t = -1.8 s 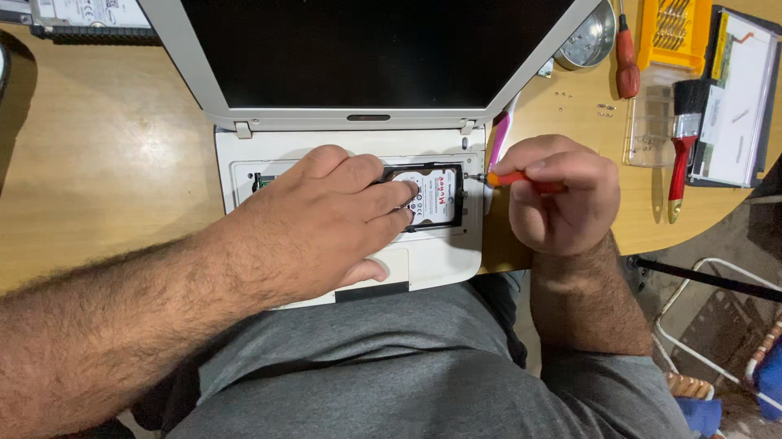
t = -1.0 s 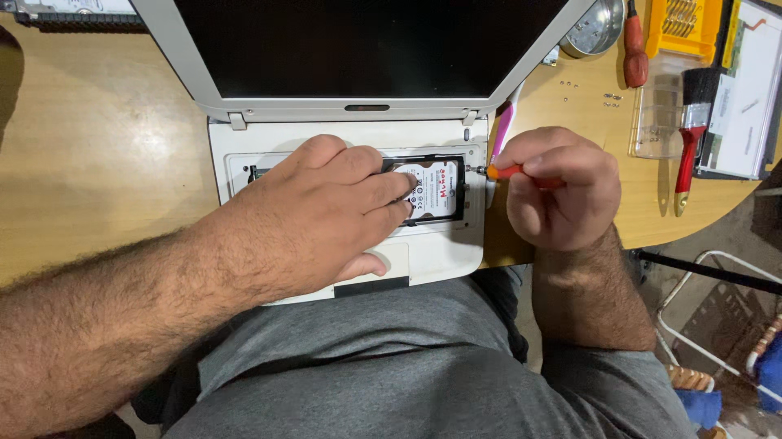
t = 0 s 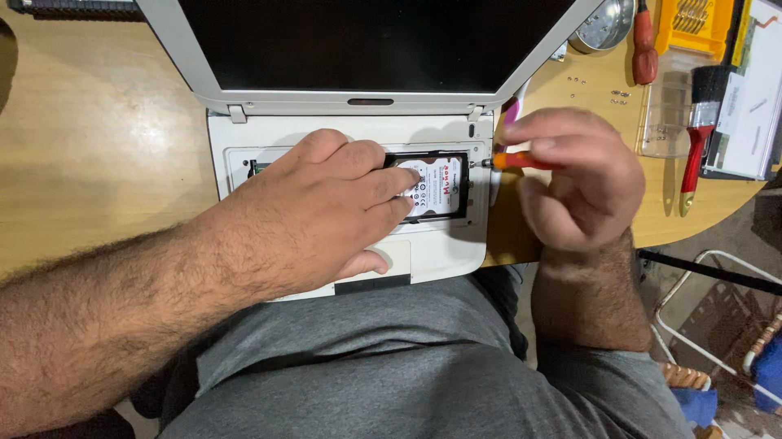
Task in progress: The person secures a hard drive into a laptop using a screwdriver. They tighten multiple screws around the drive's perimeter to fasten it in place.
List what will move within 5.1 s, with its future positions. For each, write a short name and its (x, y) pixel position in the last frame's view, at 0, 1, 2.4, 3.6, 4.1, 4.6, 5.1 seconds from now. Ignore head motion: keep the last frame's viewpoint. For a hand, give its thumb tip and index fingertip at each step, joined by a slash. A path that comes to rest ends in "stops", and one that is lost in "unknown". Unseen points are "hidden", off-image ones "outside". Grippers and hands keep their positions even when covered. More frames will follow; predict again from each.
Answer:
red and orange precision screwdriver: (519, 160) (520, 164) (498, 173) hidden hidden (501, 189) (438, 218)
left hand: (385, 267)/(395, 205) (384, 267)/(396, 201) (385, 266)/(395, 198) (365, 189)/(356, 200) (366, 176)/(356, 199) (340, 171)/(342, 187) (333, 170)/(335, 197)
right hand: (533, 173)/(534, 150) (511, 157)/(531, 146) (494, 167)/(491, 180) (451, 192)/(434, 198) (455, 177)/(447, 195) (505, 193)/(559, 181) (445, 234)/(462, 228)

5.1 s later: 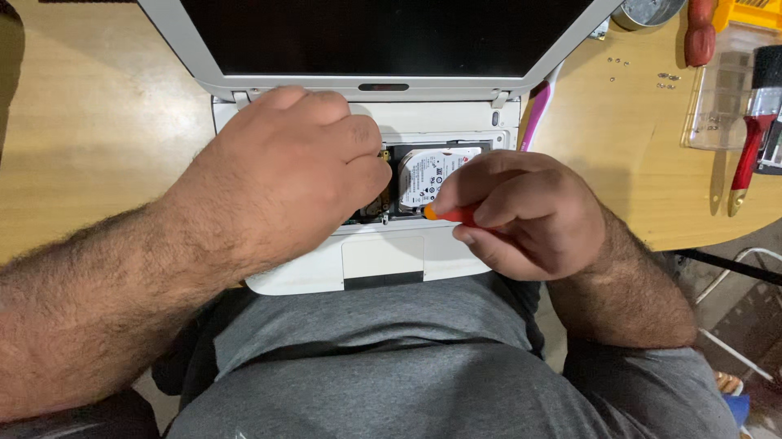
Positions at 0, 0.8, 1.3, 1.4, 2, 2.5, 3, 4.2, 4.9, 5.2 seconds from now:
red and orange precision screwdriver: (455, 215) (487, 205) (507, 207) (508, 208) (517, 211) (511, 221) (509, 233) (614, 158) (562, 162) (553, 160)
left hand: (345, 160)/(346, 189) (406, 218)/(374, 207) (410, 211)/(392, 203) (417, 212)/(396, 202) (422, 212)/(406, 202) (422, 212)/(403, 209) (424, 212)/(405, 206) (419, 307)/(461, 215) (421, 297)/(451, 198) (419, 297)/(450, 195)
right hand: (461, 232)/(480, 226) (500, 229)/(545, 204) (529, 225)/(586, 205) (531, 227)/(586, 207) (537, 229)/(597, 214) (502, 255)/(586, 230) (503, 241)/(548, 250) (600, 155)/(691, 148) (552, 164)/(605, 148) (543, 166)/(589, 148)

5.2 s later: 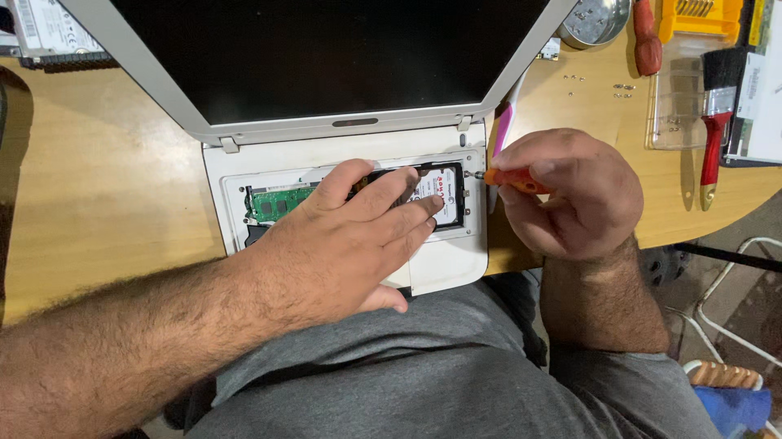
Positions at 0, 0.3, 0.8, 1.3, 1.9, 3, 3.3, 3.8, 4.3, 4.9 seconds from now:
red and orange precision screwdriver: (511, 178) (506, 181) (501, 183) (493, 192) (493, 178) (503, 180) (504, 179) (509, 174) (500, 179) (509, 174)
right hand: (505, 183)/(537, 166) (495, 179)/(534, 170) (488, 196)/(527, 181) (508, 198)/(512, 194) (511, 199)/(511, 176) (511, 185)/(520, 180) (524, 184)/(522, 175) (478, 193)/(522, 174) (503, 183)/(522, 171) (478, 179)/(535, 167)

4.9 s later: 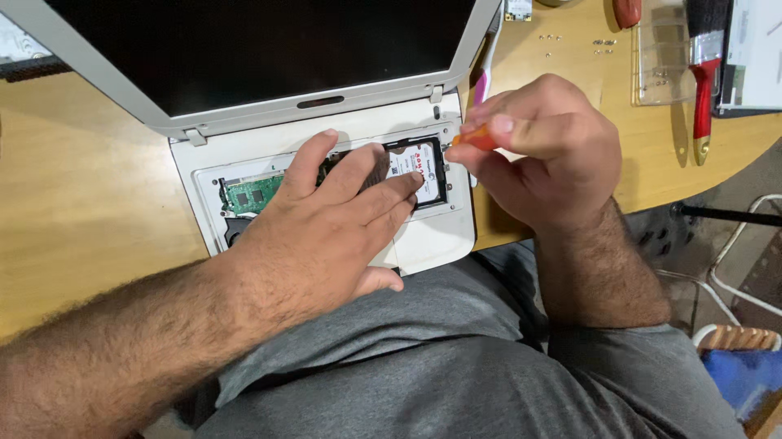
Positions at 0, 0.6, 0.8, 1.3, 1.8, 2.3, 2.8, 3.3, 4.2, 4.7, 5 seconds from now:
red and orange precision screwdriver: (477, 139) (480, 135) (477, 139) (482, 139) (472, 142) (485, 139) (482, 147) (464, 159) (447, 185) stops
left hand: (402, 288)/(404, 200) (401, 292)/(404, 193) (401, 294)/(404, 196) (402, 294)/(404, 199) (402, 295)/(402, 202) (398, 291)/(402, 196) (401, 290)/(403, 199) (297, 143)/(314, 155) (362, 220)/(352, 179) (387, 216)/(373, 188) (386, 204)/(371, 200)
right hand: (449, 149)/(499, 127) (482, 136)/(512, 111) (456, 147)/(506, 123) (447, 150)/(517, 123) (456, 145)/(493, 127) (467, 149)/(517, 119) (465, 165)/(512, 131) (482, 177)/(511, 154) (467, 200)/(490, 182) (483, 196)/(524, 169) (478, 196)/(519, 173)

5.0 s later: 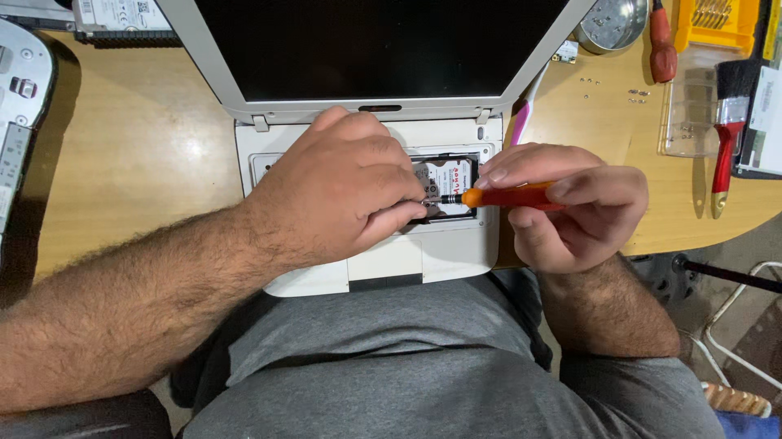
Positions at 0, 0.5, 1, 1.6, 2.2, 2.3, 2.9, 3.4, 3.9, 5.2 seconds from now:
red and orange precision screwdriver: (501, 196) (498, 199) (513, 202) (511, 223) (509, 227) (507, 227) (583, 210) (570, 219) (548, 217) (526, 210)
tiny silver screw: hidden hidden (429, 197) (418, 199) (418, 202) (418, 202) (473, 188) (502, 200) (492, 199) (486, 198)
left hand: (431, 210)/(418, 204) (429, 209)/(419, 201) (426, 196)/(434, 191) (416, 207)/(421, 189) (421, 210)/(425, 196) (425, 212)/(425, 198) (431, 277)/(451, 215) (418, 302)/(448, 215) stops
right hand: (525, 212)/(566, 197) (521, 215)/(562, 199) (541, 224)/(584, 218) (535, 251)/(592, 256) (529, 260)/(582, 262) (527, 261)/(583, 264) (588, 226)/(682, 222) (559, 215)/(645, 225) (528, 228)/(592, 223) (527, 212)/(553, 214)

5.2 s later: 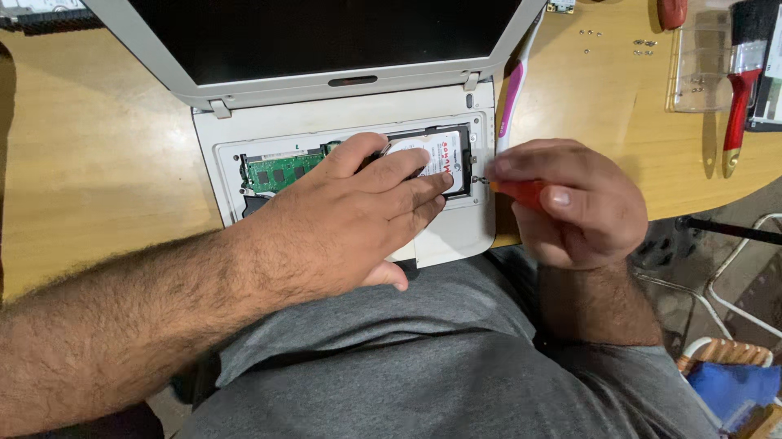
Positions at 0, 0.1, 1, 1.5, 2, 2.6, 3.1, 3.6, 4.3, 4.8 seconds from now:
red and orange precision screwdriver: (518, 190) (523, 186) (532, 187) (528, 188) (535, 181) (531, 187) (524, 187) (522, 183) (524, 179) (528, 184)
left hand: (406, 290)/(435, 195) (405, 291)/(433, 200) (408, 288)/(433, 199) (408, 290)/(437, 196) (407, 289)/(434, 198) (409, 288)/(436, 197) (407, 290)/(437, 197) (408, 289)/(436, 198) (403, 289)/(437, 199) (392, 195)/(440, 139)
right hand: (521, 190)/(548, 195) (513, 190)/(565, 186) (523, 188)/(571, 183) (555, 205)/(567, 189) (523, 210)/(578, 179) (506, 220)/(573, 192) (508, 202)/(559, 190) (539, 198)/(560, 191) (528, 194)/(564, 177) (532, 189)/(570, 180)

